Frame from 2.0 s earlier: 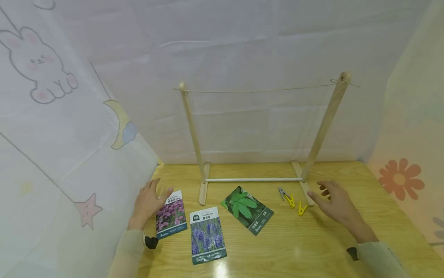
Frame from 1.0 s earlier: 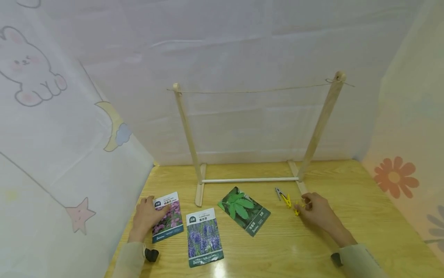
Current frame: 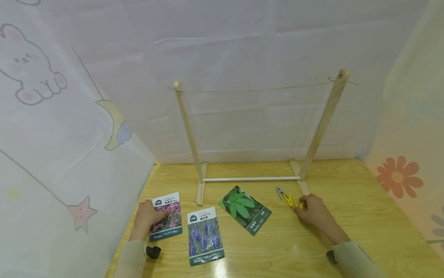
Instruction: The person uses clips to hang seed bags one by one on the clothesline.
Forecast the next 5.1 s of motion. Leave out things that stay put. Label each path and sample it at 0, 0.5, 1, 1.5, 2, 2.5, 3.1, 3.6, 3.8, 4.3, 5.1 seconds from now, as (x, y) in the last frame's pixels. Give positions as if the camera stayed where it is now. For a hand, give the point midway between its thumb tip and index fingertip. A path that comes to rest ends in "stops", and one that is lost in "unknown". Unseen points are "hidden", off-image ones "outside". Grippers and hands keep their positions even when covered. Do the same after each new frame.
pink flower seed packet: (166, 216) (167, 216) (167, 217) (167, 216) (165, 213) (167, 207) (167, 202) (169, 198) (170, 198) (175, 195) (182, 191)
yellow clip: (300, 205) (299, 204) (301, 203) (300, 200) (300, 197) (300, 190) (298, 184) (294, 178) (292, 177) (289, 173) (282, 169)
left hand: (163, 210) (159, 209) (157, 209) (157, 206) (154, 202) (156, 197) (155, 192) (158, 187) (159, 186) (165, 184) (172, 179)
right hand: (302, 207) (302, 208) (303, 206) (304, 201) (304, 196) (305, 188) (303, 180) (299, 174) (297, 172) (294, 169) (287, 165)

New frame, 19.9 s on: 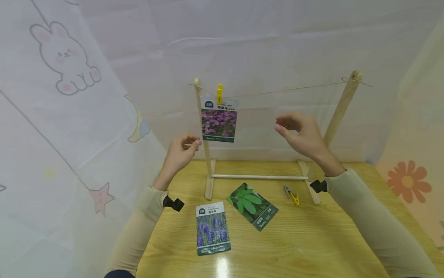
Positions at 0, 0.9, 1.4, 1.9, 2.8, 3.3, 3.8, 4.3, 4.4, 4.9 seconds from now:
left hand: (204, 141) (202, 154) (203, 160) (203, 165) (205, 177) (205, 184) (206, 189) (205, 195) (205, 196) (204, 207)
right hand: (282, 124) (293, 143) (295, 151) (297, 158) (302, 168) (305, 173) (305, 177) (303, 183) (303, 184) (302, 188)

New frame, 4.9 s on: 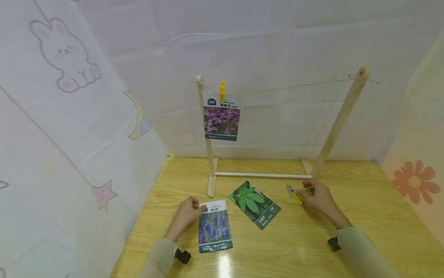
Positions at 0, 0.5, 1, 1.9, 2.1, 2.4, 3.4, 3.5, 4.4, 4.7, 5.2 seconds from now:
lavender seed packet: (214, 225) (215, 225) (212, 226) (212, 227) (212, 223) (212, 223) (214, 220) (215, 219) (223, 211) (226, 207) (234, 205)
yellow clip: (298, 198) (298, 198) (299, 198) (299, 196) (300, 195) (302, 194) (303, 190) (303, 189) (303, 188) (302, 185) (302, 181)
left hand: (206, 206) (207, 216) (210, 217) (209, 212) (209, 209) (207, 206) (208, 201) (209, 201) (215, 194) (219, 191) (226, 189)
right hand: (305, 188) (305, 191) (305, 194) (303, 197) (301, 196) (303, 196) (307, 190) (307, 189) (306, 183) (306, 180) (307, 176)

